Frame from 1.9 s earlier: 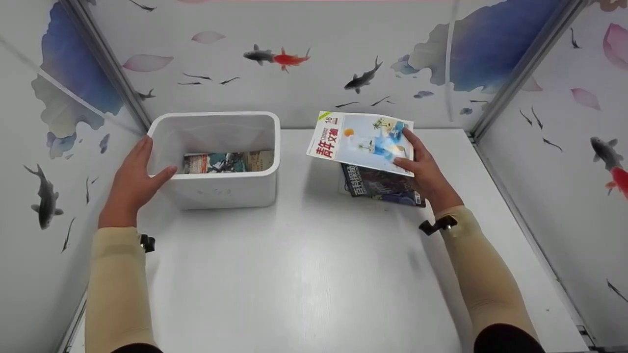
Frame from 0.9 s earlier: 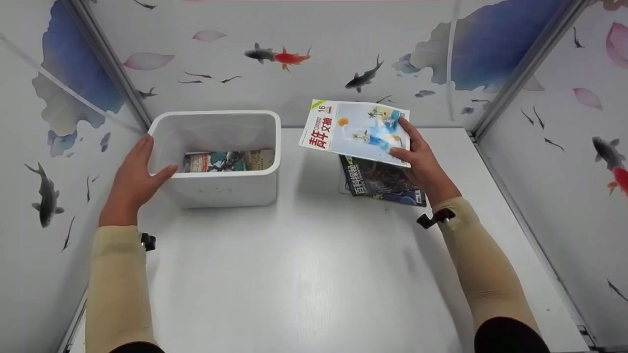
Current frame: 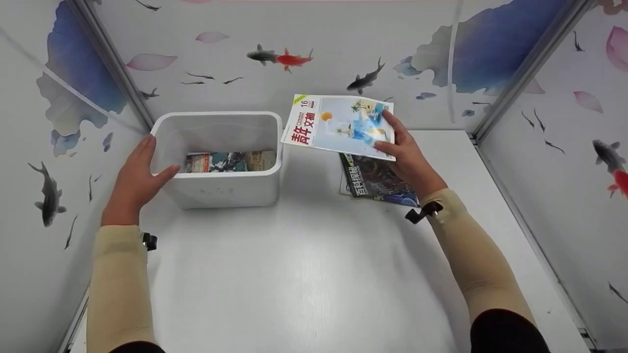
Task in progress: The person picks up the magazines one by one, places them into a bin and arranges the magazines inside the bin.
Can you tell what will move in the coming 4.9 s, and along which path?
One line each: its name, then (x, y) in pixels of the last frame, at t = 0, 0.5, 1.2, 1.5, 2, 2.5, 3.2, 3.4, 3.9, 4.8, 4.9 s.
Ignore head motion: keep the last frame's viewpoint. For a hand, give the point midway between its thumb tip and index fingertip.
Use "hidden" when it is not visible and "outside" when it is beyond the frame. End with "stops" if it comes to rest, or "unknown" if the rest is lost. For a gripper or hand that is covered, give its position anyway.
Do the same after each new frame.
white and light blue magazine with red title: (339, 124) (329, 123) (316, 121) (309, 121) (295, 121) (280, 120) (261, 120) (254, 121) (242, 124) (229, 128) (227, 128)
right hand: (382, 128) (372, 126) (359, 124) (354, 122) (340, 121) (323, 118) (302, 115) (295, 114) (281, 116) (264, 118) (262, 119)

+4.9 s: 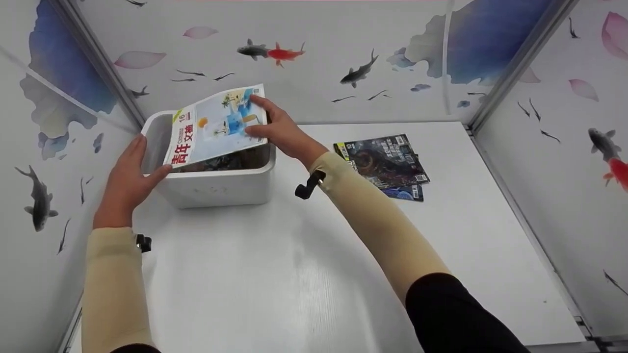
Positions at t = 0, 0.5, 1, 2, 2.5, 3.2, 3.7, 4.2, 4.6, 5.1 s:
white and light blue magazine with red title: (218, 126) (214, 130) (210, 137) (209, 142) (223, 163) stops
right hand: (253, 115) (248, 117) (240, 126) (231, 129) (237, 123) (299, 124) (356, 144) (403, 151) (421, 156) (425, 159)

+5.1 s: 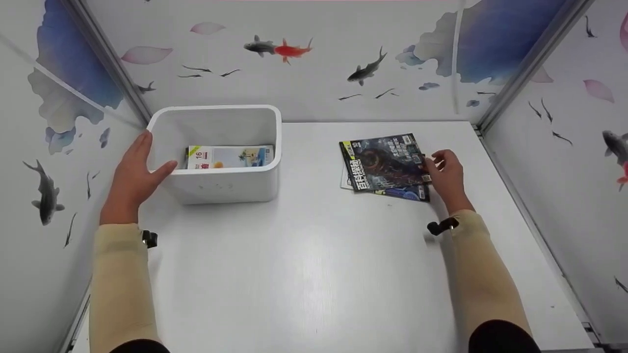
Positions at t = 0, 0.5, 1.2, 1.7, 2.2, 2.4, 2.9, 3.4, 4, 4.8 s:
right hand: (432, 159) (428, 158) (420, 161) (415, 165) (415, 165) (418, 164) (416, 163) (416, 166) (414, 165) (414, 161)

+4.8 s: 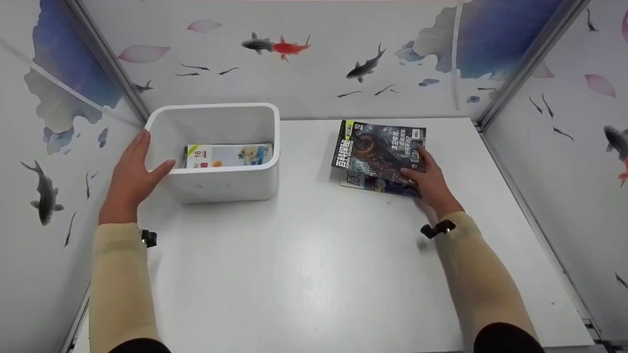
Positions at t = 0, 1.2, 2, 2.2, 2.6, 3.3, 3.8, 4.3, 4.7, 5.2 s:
dark magazine with sci-fi cover: (379, 150) (375, 138) (370, 131) (370, 129) (367, 127) (358, 122) (351, 120) (344, 117) (332, 119) (324, 119)
right hand: (414, 158) (412, 146) (407, 140) (406, 139) (404, 137) (400, 129) (393, 127) (387, 124) (376, 123) (367, 122)

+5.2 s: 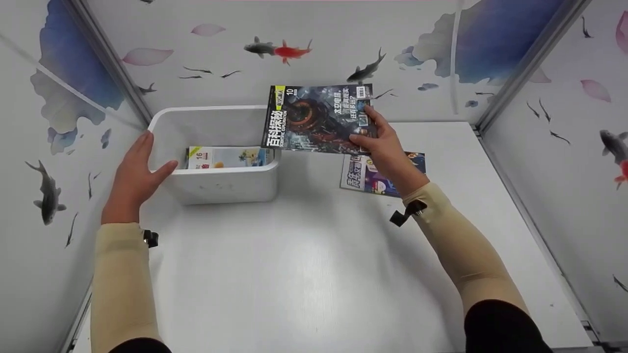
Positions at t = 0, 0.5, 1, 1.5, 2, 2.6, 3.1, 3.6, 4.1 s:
dark magazine with sci-fi cover: (319, 119) (318, 119) (318, 118) (307, 117) (296, 115) (283, 116) (274, 117) (266, 120) (259, 120)
right hand: (362, 123) (362, 123) (361, 123) (350, 122) (338, 118) (325, 117) (316, 116) (307, 118) (301, 117)

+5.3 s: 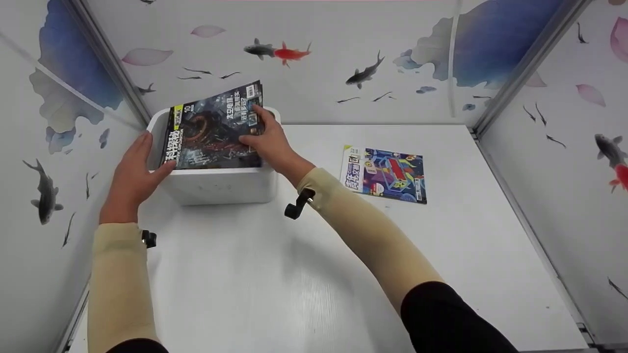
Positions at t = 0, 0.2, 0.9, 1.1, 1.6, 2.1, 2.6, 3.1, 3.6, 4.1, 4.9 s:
dark magazine with sci-fi cover: (215, 131) (212, 132) (207, 132) (207, 132) (208, 134) (209, 135) (212, 138) (221, 149) stops
right hand: (253, 122) (250, 123) (244, 126) (244, 126) (245, 128) (245, 129) (241, 135) (248, 125) (275, 128) (338, 153) (408, 171)

